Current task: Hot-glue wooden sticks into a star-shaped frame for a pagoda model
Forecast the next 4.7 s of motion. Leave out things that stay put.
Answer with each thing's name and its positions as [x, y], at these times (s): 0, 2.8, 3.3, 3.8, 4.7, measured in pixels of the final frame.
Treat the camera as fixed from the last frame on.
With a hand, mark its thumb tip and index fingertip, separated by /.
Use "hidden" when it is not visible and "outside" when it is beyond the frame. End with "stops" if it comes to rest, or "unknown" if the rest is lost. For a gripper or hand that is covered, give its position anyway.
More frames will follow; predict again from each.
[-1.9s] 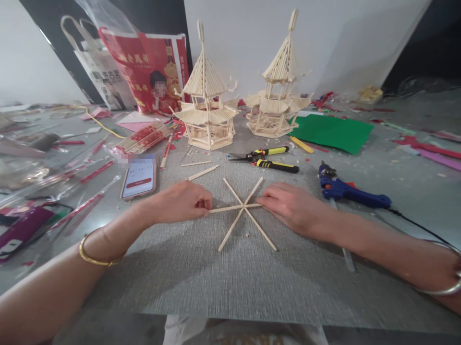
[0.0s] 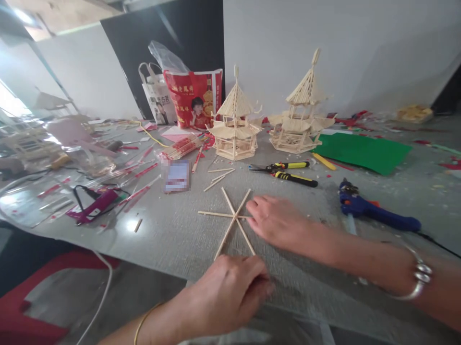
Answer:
star-shaped wooden stick frame: [236, 217] [272, 205] stops
left hand: [266, 288]/[262, 296] [247, 202]/[242, 210] [228, 167]/[224, 169] [231, 172]/[231, 169] [249, 182]/[251, 187]
right hand: [252, 216]/[251, 215] [365, 181]/[363, 190] unknown

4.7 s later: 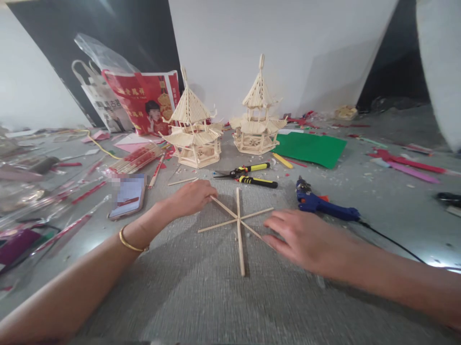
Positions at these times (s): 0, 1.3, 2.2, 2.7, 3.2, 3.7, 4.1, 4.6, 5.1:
blue hot glue gun: [321, 203] [321, 203] [321, 203] [321, 203] [321, 203] [315, 205] [314, 203] [297, 197] [296, 200]
single wooden stick: [170, 204] [170, 204] [170, 204] [170, 204] [170, 204] [170, 204] [188, 199] [214, 229] [219, 231]
left hand: [213, 196]/[216, 200] [211, 200]/[214, 204] [209, 201]/[214, 204] [210, 201]/[214, 205] [193, 181]/[198, 179] [176, 197]/[177, 200] [192, 194]/[191, 198] [218, 221]/[217, 226] [221, 222]/[220, 228]
right hand: [267, 234]/[271, 234] [243, 200]/[237, 202] [241, 201]/[239, 203] [243, 199]/[235, 200] [297, 197]/[286, 193] [325, 212]/[315, 205] [327, 206]/[322, 208] [291, 206]/[300, 200] [289, 211]/[301, 204]

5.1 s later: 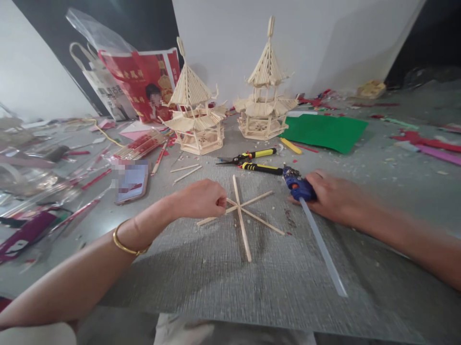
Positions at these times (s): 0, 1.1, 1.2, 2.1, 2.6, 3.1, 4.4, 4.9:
single wooden stick: [215, 217] [211, 219] [211, 219] [204, 221] [205, 222] [203, 224] [196, 227] [226, 191]
left hand: [219, 208]/[219, 214] [220, 210]/[220, 215] [220, 210]/[220, 215] [219, 210]/[218, 215] [220, 210]/[218, 215] [221, 210]/[219, 215] [220, 209]/[216, 212] [242, 183]/[242, 187]
right hand: [292, 198]/[306, 191] [296, 197]/[309, 192] [296, 198]/[309, 193] [293, 198]/[310, 196] [295, 199]/[308, 195] [294, 201]/[307, 196] [287, 187]/[286, 180] [278, 170]/[278, 173]

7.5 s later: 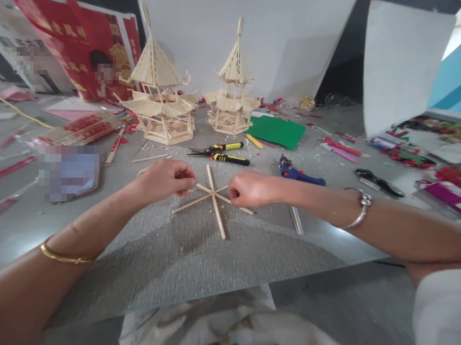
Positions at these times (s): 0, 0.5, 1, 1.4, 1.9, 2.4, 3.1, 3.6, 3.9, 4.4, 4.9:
star-shaped wooden stick frame: [213, 194] [213, 194] [213, 195] [214, 196] [213, 194] [212, 196] [199, 189] stops
single wooden stick: [241, 201] [241, 200] [240, 182] [241, 187] [234, 198] [241, 197] [223, 216] [184, 186] [183, 190] [184, 196] [176, 193]
left hand: [199, 184]/[194, 185] [197, 181]/[193, 183] [183, 209]/[182, 210] [181, 203]/[179, 209] [176, 182]/[173, 187] [191, 215]/[183, 217] [173, 189]/[172, 193] [185, 181]/[182, 188] [183, 188]/[182, 192] [188, 193]/[185, 195] [173, 192]/[175, 193]
right hand: [238, 200]/[238, 207] [239, 198]/[240, 204] [244, 183]/[242, 185] [245, 187]/[245, 189] [235, 198]/[237, 199] [240, 197]/[244, 199] [220, 214]/[226, 218] [225, 172]/[229, 177] [301, 182]/[298, 175] [301, 184]/[293, 177] [290, 183]/[291, 179]

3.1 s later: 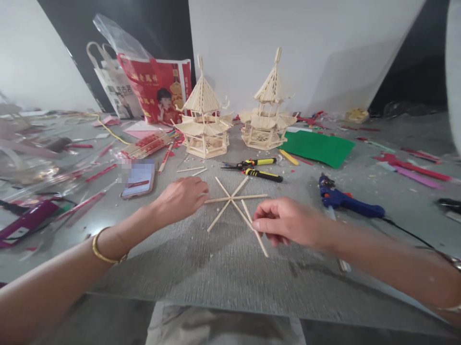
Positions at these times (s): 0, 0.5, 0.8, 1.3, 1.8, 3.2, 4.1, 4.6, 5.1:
blue hot glue gun: [344, 199] [344, 199] [344, 199] [337, 198] [349, 188] [254, 206] [254, 210] [254, 215] [252, 222]
single wooden stick: [255, 228] [220, 194] [218, 198] [218, 204] [212, 199] [205, 195] stops
left hand: [210, 196]/[208, 200] [221, 190]/[218, 197] [219, 196]/[217, 199] [222, 201]/[219, 202] [210, 198]/[211, 200] [202, 192]/[205, 193] stops
right hand: [252, 225]/[257, 230] [259, 185]/[262, 190] [349, 204]/[345, 195] [349, 206]/[338, 197] [333, 203]/[334, 199] [252, 219]/[266, 228] [251, 223]/[266, 232] [253, 231]/[267, 240] [249, 239]/[272, 247]

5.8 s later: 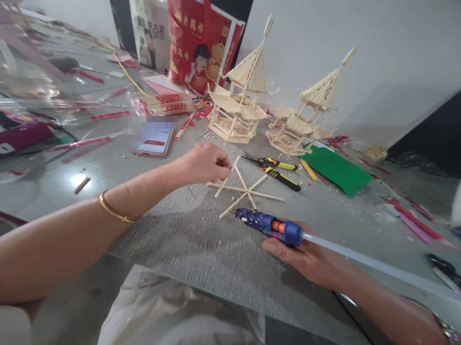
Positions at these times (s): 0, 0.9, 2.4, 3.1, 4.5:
blue hot glue gun: [273, 226] [323, 216] [317, 219] [316, 220] [323, 202]
single wooden stick: [227, 176] [232, 199] stops
left hand: [226, 173]/[226, 176] [237, 193]/[234, 195] [239, 198]/[236, 201] [240, 199]/[237, 202] [220, 210]/[215, 214]
right hand: [265, 240]/[278, 254] [313, 224]/[328, 226] [313, 232]/[324, 226] [315, 233]/[322, 226] [252, 195]/[245, 194]

